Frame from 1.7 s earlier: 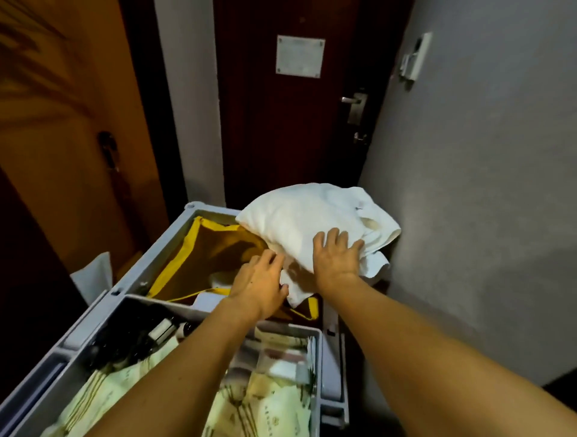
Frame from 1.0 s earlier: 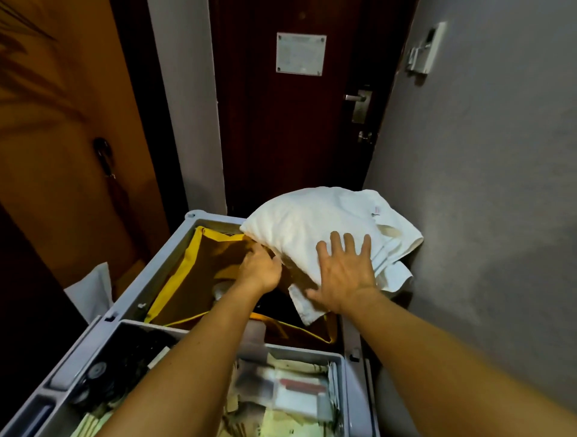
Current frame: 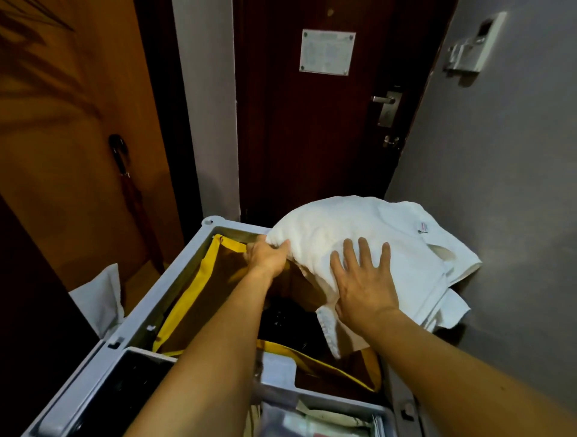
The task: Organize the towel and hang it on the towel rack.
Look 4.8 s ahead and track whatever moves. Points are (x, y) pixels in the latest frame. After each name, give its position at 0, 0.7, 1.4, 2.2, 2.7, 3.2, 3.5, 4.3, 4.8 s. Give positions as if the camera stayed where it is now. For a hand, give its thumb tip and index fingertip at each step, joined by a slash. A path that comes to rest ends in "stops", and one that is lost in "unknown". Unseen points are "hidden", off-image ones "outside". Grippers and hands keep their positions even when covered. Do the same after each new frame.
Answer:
white bath towel: (370, 243) (371, 241) (373, 231) (378, 194) (359, 104) (182, 243) outside hidden outside
left hand: (286, 240)/(269, 239) (314, 215)/(305, 226) (337, 226)/(315, 226) (337, 178)/(337, 178) (290, 86)/(284, 50) outside unknown
right hand: (333, 297)/(334, 245) (319, 285)/(337, 242) (379, 294)/(381, 232) (430, 212)/(443, 185) (419, 89)/(423, 87) (376, 124)/(384, 65) (312, 181)/(304, 144) outside outside

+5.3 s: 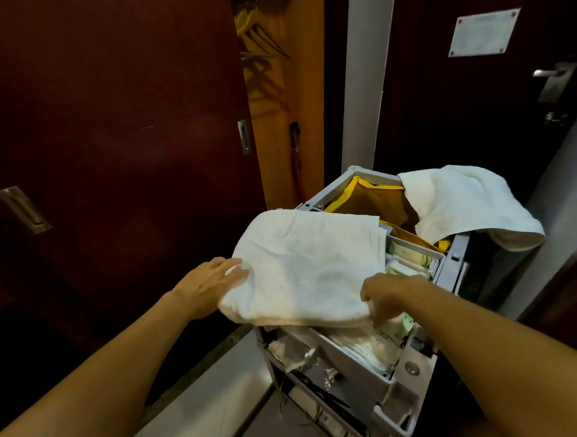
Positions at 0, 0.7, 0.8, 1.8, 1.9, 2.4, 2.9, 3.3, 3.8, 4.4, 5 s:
white bath towel: (308, 267) (306, 261) (305, 270) (307, 263) (305, 257) (319, 210) (330, 153) (350, 221) (349, 228) (348, 238) (352, 234)
left hand: (233, 296)/(250, 264) (262, 271)/(238, 274) (260, 275)/(241, 276) (229, 254)/(231, 247) (231, 239)/(232, 231) (249, 165)/(244, 161) (239, 81)/(237, 87) (274, 127)/(273, 129) (281, 186)/(280, 177) (299, 194)/(287, 183) (355, 227)/(355, 225)
right hand: (368, 324)/(366, 305) (299, 283)/(311, 290) (295, 262)/(288, 254) (307, 198)/(297, 191) (314, 189)/(306, 181) (364, 148)/(359, 121) (422, 60)/(429, 56) (406, 120)/(411, 113) (394, 173)/(390, 155) (383, 187)/(382, 167) (385, 179)/(377, 160)

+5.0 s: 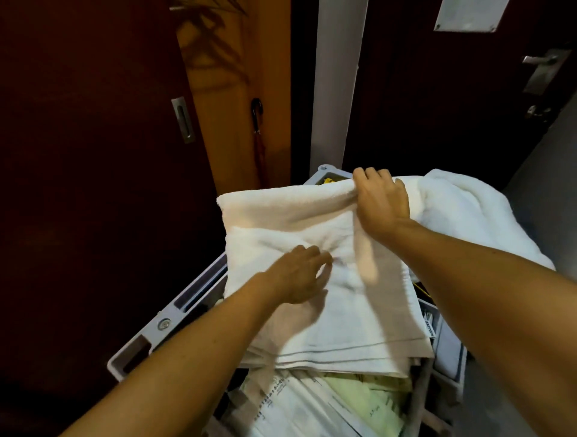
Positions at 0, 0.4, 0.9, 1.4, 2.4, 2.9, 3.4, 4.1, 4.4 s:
white bath towel: (323, 279) (319, 281) (323, 294) (324, 313) (310, 328) (320, 325) (320, 334) (329, 349) (359, 427)
left hand: (327, 271)/(327, 265) (290, 282)/(280, 252) (250, 238)/(260, 197) (250, 294)/(255, 270) (258, 308)/(253, 296) (269, 301)/(269, 259) (272, 323)/(266, 283) (246, 333)/(266, 291) (249, 412)/(254, 343)
right hand: (368, 202)/(359, 175) (380, 212)/(367, 179) (386, 237)/(379, 203) (389, 283)/(385, 252) (348, 302)/(356, 293) (362, 312)/(360, 274) (363, 330)/(363, 285) (413, 355)/(383, 285) (472, 435)/(420, 368)

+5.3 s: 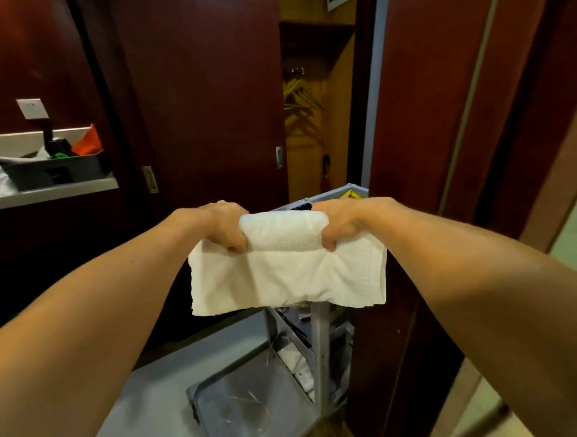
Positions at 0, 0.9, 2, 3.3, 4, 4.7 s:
white bath towel: (287, 261) outside hidden hidden hidden hidden
left hand: (239, 253)/(248, 237) outside unknown
right hand: (326, 249)/(315, 226) outside unknown

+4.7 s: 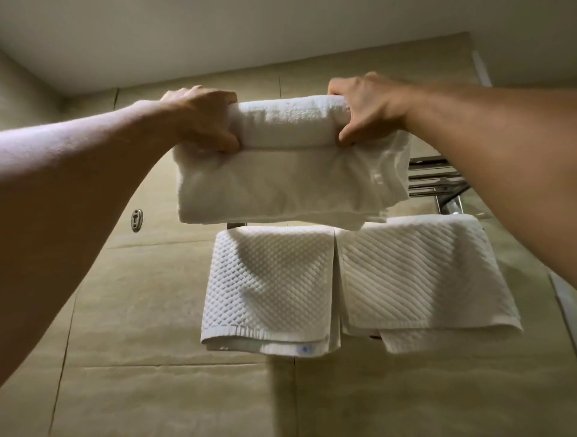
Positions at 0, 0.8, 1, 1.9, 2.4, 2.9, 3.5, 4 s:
white bath towel: (290, 164) (297, 162) (295, 162) (276, 153) (277, 165) (278, 163) (274, 168) (277, 160)
left hand: (235, 151)/(227, 124) (293, 215)/(287, 146) (284, 185)/(282, 140) (230, 170)/(231, 133) (251, 165)/(245, 161) (250, 163)/(251, 167) (244, 167)/(231, 177) (255, 232)/(256, 212)
right hand: (336, 144)/(332, 110) (330, 129)/(323, 122) (297, 117)/(310, 129) (333, 165)/(316, 130) (301, 157)/(310, 162) (308, 164)/(308, 174) (314, 164)/(326, 168) (327, 224)/(322, 199)

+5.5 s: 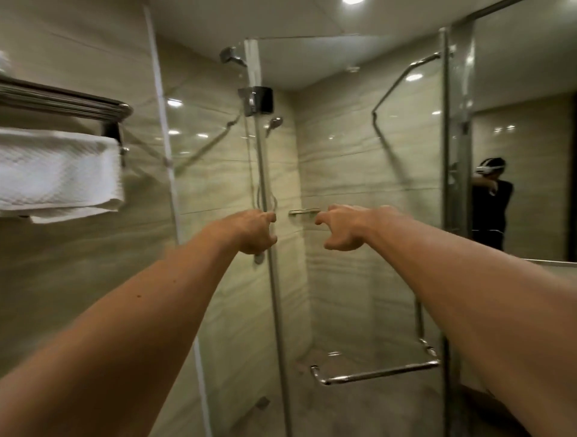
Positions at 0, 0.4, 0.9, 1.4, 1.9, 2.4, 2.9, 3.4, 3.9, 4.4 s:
left hand: (276, 234)/(275, 216) (412, 250)/(407, 231) outside/(575, 254) outside outside unknown
right hand: (326, 240)/(314, 220) (467, 263)/(454, 241) outside outside outside unknown

